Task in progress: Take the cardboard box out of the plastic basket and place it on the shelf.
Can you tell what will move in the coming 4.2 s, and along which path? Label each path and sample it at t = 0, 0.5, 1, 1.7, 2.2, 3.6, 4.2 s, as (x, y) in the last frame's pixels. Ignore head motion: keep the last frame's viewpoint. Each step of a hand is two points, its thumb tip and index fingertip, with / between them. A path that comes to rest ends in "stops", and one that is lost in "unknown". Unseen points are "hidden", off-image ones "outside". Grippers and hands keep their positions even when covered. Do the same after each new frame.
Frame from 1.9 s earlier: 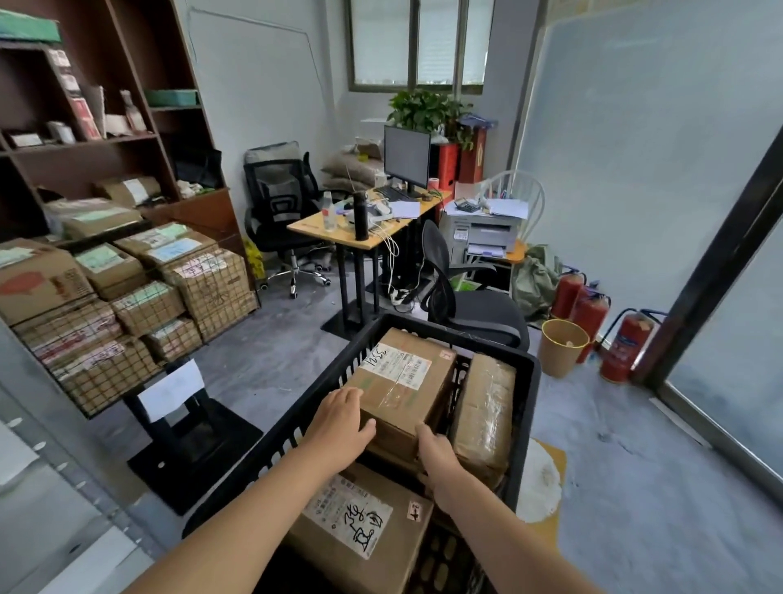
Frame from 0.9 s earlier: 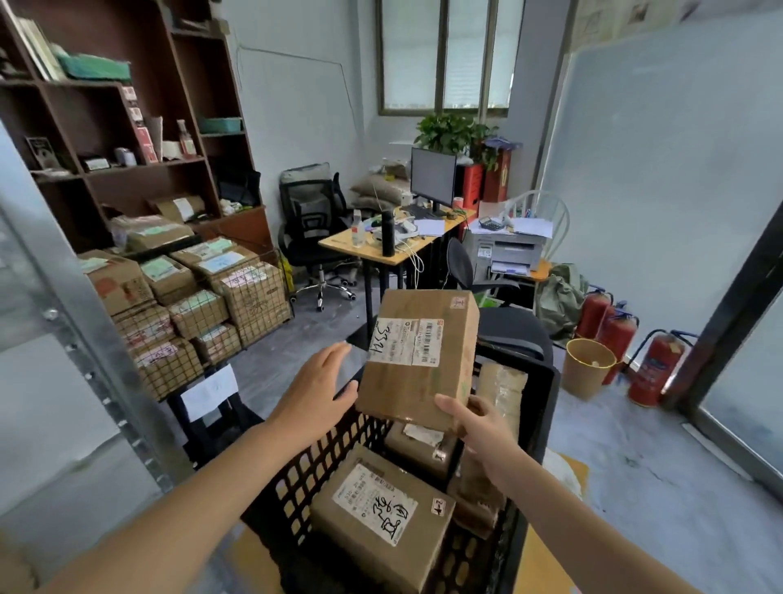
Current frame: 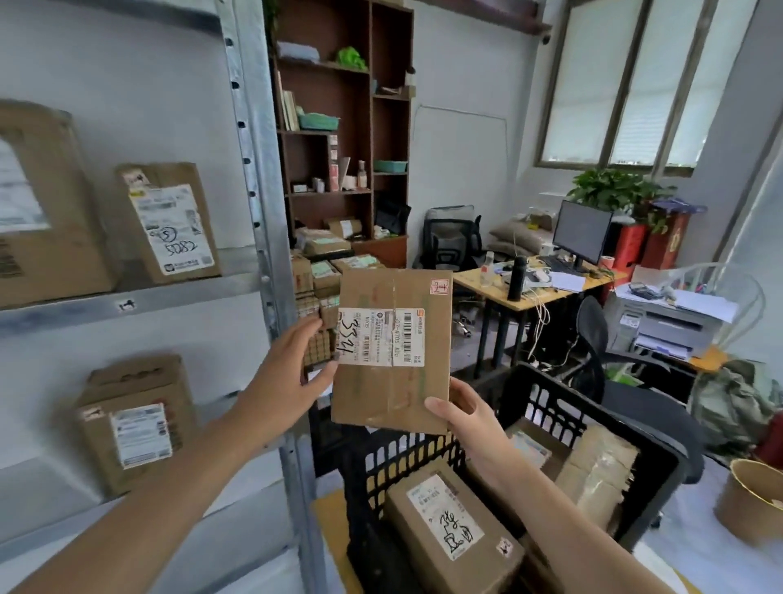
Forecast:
cardboard box with label marked 3521: (391, 350) (232, 366) outside outside hidden hidden hidden
left hand: (338, 361)/(329, 314) (181, 398)/(159, 360) outside outside unknown
right hand: (422, 405)/(430, 381) (270, 414)/(280, 389) outside/(10, 459) outside unknown

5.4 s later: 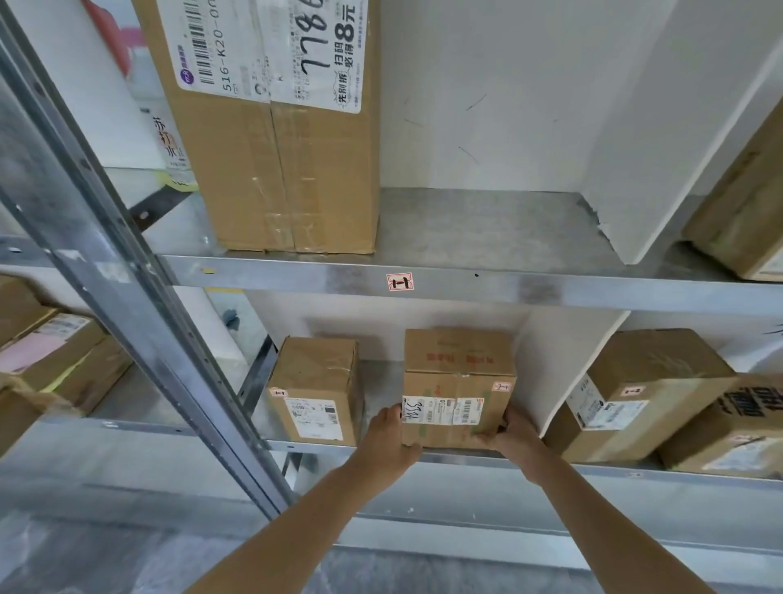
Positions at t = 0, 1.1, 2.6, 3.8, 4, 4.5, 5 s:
small cardboard box with large white label, tagged 1-1: (317, 389) (323, 391) (306, 279) (476, 137) (483, 131) (483, 131) hidden
left hand: (418, 438)/(410, 406) (292, 399)/(275, 347) (128, 353)/(152, 228) (505, 242)/(510, 198) (619, 206)/(613, 127) unknown
right hand: (473, 448)/(483, 405) (319, 427)/(361, 354) (260, 341)/(384, 135) (509, 163)/(523, 142) (687, 86)/(682, 57) unknown

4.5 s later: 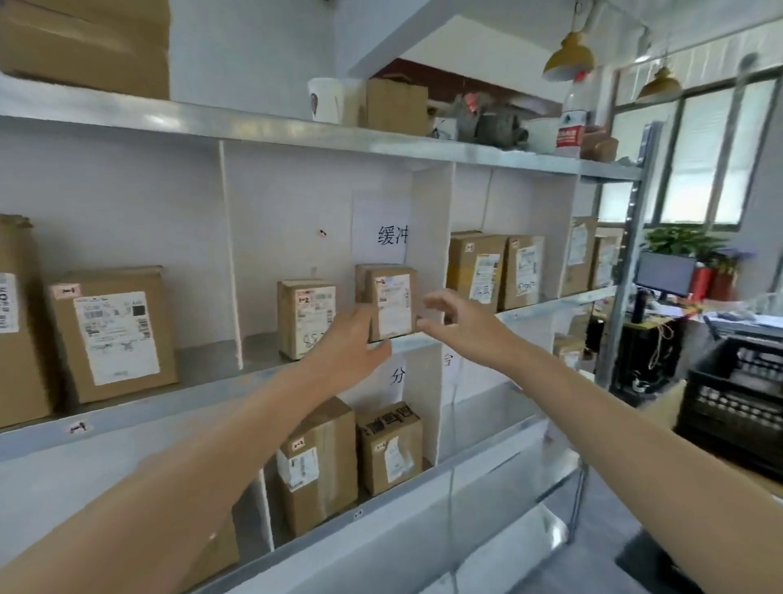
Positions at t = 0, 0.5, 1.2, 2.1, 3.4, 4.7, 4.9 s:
flat cardboard box with handwritten Chinese name on label, tagged 2-4: hidden hidden hidden (761, 353) (743, 390) (743, 398) (742, 397)
left hand: (392, 339)/(382, 307) (683, 399)/(659, 367) (693, 400)/(683, 378) (760, 372)/(752, 355) (749, 383)/(749, 377) (726, 383)/(732, 387) (724, 384)/(724, 388)
right hand: (417, 319)/(419, 296) (727, 402)/(734, 357) (740, 402)/(758, 380) outside (776, 384)/outside outside (777, 388)/outside

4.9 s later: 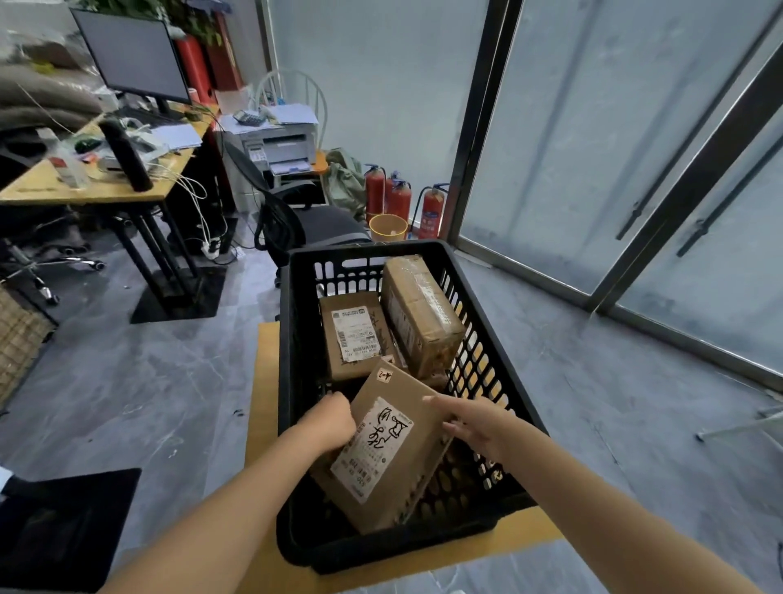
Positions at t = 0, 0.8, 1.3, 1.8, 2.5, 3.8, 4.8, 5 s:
flat cardboard box with handwritten Chinese name on label, tagged 2-4: (384, 446) (401, 437) (422, 403) (381, 378) (311, 475) hidden outside outside
left hand: (342, 414)/(342, 412) (389, 406)/(377, 371) (368, 391)/(351, 357) (300, 444)/(269, 394) outside unknown
right hand: (423, 401)/(440, 408) (420, 428)/(469, 404) (450, 386)/(464, 349) (412, 368)/(422, 313) (365, 446)/(316, 353) unknown

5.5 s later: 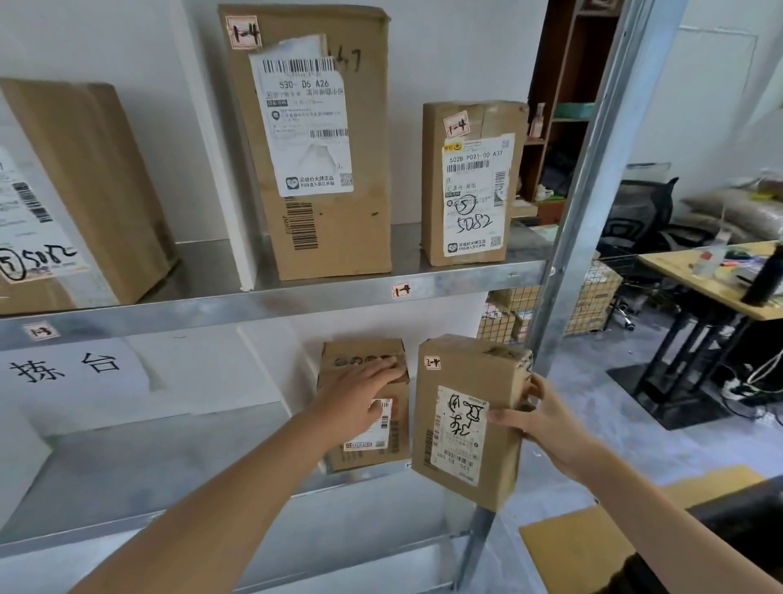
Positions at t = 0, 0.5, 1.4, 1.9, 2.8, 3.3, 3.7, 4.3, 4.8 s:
flat cardboard box with handwritten Chinese name on label, tagged 2-4: (470, 420) (449, 401) (454, 388) stops
left hand: (381, 395)/(404, 359) (379, 396)/(399, 359) (426, 409)/(430, 360) (572, 472)/(583, 405) outside outside outside outside outside
right hand: (485, 422)/(505, 376) (481, 430)/(481, 365) (519, 426)/(511, 408) (671, 517)/(665, 449) outside outside outside outside outside

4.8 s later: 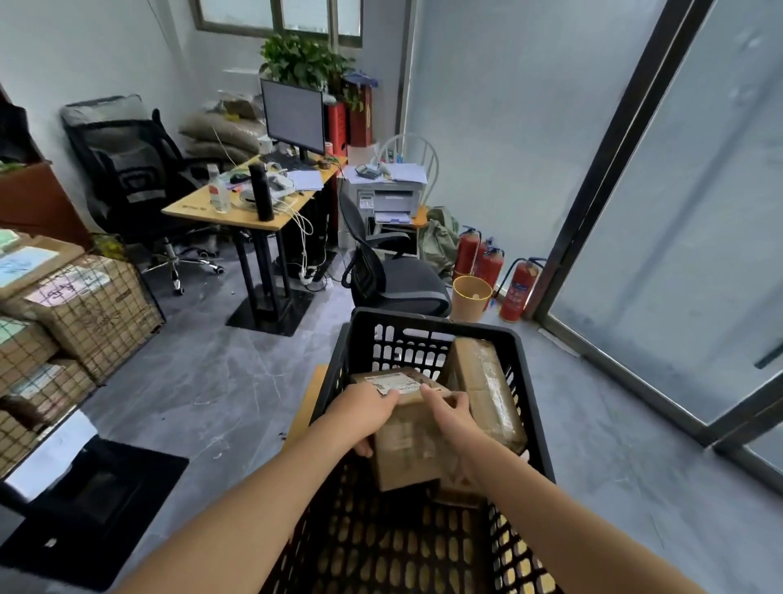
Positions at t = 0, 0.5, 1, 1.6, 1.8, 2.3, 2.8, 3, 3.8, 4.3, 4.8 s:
cardboard box with printed label over black writing: (406, 426) (408, 399) (414, 437) (426, 482) (428, 482) (397, 419) (383, 440) (365, 457) hidden hidden hidden
left hand: (392, 389)/(371, 411) (375, 395)/(357, 414) (391, 445)/(409, 359) (402, 497)/(412, 379) (414, 491)/(427, 390) (386, 440)/(365, 351) (334, 489)/(294, 412) outside/(251, 516) unknown
right hand: (425, 385)/(453, 392) (391, 387)/(436, 364) (415, 442)/(382, 385) (436, 484)/(376, 443) (436, 481)/(374, 415) (444, 438)/(443, 347) (424, 476)/(398, 375) (424, 504)/(382, 390) unknown

